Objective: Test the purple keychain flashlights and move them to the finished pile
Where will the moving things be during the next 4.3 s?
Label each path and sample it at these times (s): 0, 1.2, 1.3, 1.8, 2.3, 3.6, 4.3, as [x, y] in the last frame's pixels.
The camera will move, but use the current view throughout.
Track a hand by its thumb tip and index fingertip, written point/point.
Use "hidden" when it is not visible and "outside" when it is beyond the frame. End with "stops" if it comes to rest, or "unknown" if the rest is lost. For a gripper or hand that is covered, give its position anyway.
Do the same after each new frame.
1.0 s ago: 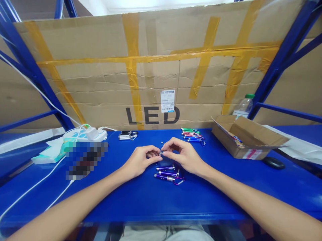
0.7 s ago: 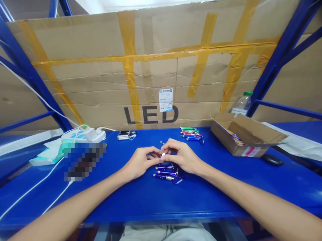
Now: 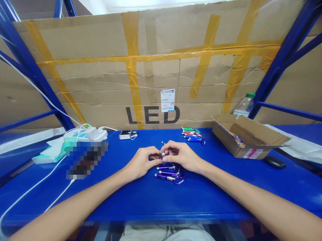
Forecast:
silver button battery: [163, 142] [163, 142] [163, 142] [163, 142] [163, 142] hidden [163, 152]
right hand: [162, 159]/[161, 153] [167, 149]/[166, 151] [165, 148]/[165, 150] [164, 151]/[166, 157] [171, 148]/[162, 139] [168, 148]/[168, 150] [165, 152]/[165, 155]

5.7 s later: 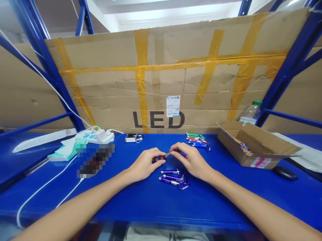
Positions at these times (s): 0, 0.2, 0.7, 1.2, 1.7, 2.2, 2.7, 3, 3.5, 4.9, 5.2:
left hand: [165, 161]/[168, 158] [165, 160]/[169, 158] [167, 155]/[166, 165] [163, 159]/[167, 158] [165, 159]/[167, 156] [166, 158]/[168, 159] [165, 161]/[168, 159] [165, 161]/[168, 159] [164, 156]/[165, 153] [167, 161]/[169, 160] [167, 159]/[168, 159]
right hand: [171, 151]/[171, 154] [172, 152]/[172, 156] [173, 157]/[170, 159] [169, 158]/[170, 161] [169, 156]/[171, 159] [172, 160]/[171, 163] [168, 156]/[174, 164] [169, 157]/[175, 165] [181, 155]/[181, 156] [172, 158]/[168, 160] [172, 157]/[167, 157]

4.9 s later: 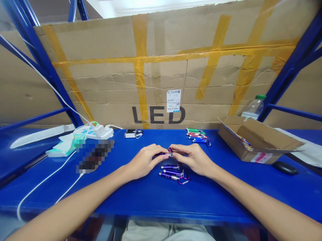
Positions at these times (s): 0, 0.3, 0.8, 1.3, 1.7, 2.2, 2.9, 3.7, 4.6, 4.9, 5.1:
purple keychain flashlight: [163, 154] [163, 153] [163, 153] [163, 152] [160, 147] [162, 154] [168, 157] [169, 157] hidden hidden hidden
bunch of purple keychain flashlights: [173, 173] [173, 173] [173, 173] [173, 173] [173, 173] [173, 173] [173, 173] [170, 168] [168, 162] stops
silver flashlight end cap: [169, 154] [169, 153] [169, 154] [168, 152] [166, 148] [168, 153] [177, 155] hidden hidden hidden hidden
left hand: [167, 156]/[169, 155] [167, 154]/[168, 154] [167, 155]/[169, 154] [166, 152]/[169, 156] [166, 149]/[166, 147] [166, 156]/[166, 153] [169, 163]/[169, 155] [171, 174]/[171, 164] [168, 167]/[169, 157] [169, 167]/[171, 159] [169, 168]/[173, 160]
right hand: [173, 154]/[168, 155] [173, 153]/[167, 152] [173, 152]/[166, 149] [173, 152]/[167, 149] [172, 151]/[168, 146] [177, 145]/[173, 146] [181, 149]/[179, 153] [180, 150]/[179, 152] [178, 154]/[174, 156] [175, 153]/[176, 157] [175, 153]/[177, 157]

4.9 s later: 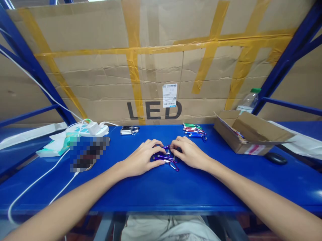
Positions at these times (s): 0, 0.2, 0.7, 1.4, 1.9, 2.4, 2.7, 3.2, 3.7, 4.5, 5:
right hand: [172, 149]/[173, 152] [172, 148]/[174, 152] [175, 150]/[172, 151] [177, 149]/[175, 151] [174, 156]/[174, 157] [175, 155]/[172, 155] [175, 156]/[174, 155] [175, 154]/[175, 154] [176, 157]/[174, 156] [175, 153]/[174, 154] [172, 154]/[174, 154]

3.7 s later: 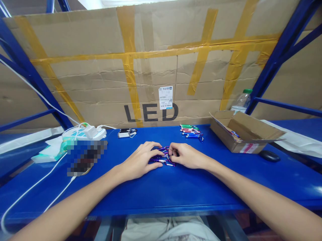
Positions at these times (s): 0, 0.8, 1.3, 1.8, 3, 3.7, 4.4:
left hand: [162, 165]/[165, 156] [165, 166]/[167, 158] [164, 167]/[167, 157] [163, 164]/[165, 153] [161, 162]/[158, 149] stops
right hand: [173, 158]/[171, 157] [173, 155]/[172, 155] [169, 155]/[171, 155] [173, 154]/[171, 152] [166, 161]/[164, 150] stops

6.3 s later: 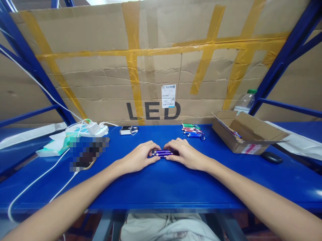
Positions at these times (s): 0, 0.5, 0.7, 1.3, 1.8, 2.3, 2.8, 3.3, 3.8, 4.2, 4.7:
left hand: [161, 156]/[161, 152] [161, 157]/[160, 152] [161, 158]/[160, 152] [161, 158]/[159, 153] [160, 158]/[159, 153] [160, 158]/[160, 153] [161, 157]/[160, 153] [161, 158]/[160, 153] [161, 158]/[160, 150] [160, 158]/[160, 150] [162, 148]/[160, 147]
right hand: [165, 156]/[164, 152] [165, 157]/[165, 152] [166, 157]/[166, 153] [166, 158]/[167, 155] [166, 158]/[168, 156] [167, 157]/[168, 156] [166, 157]/[168, 156] [167, 157]/[168, 156] [166, 156]/[166, 152] [166, 155]/[168, 154] [168, 148]/[166, 150]

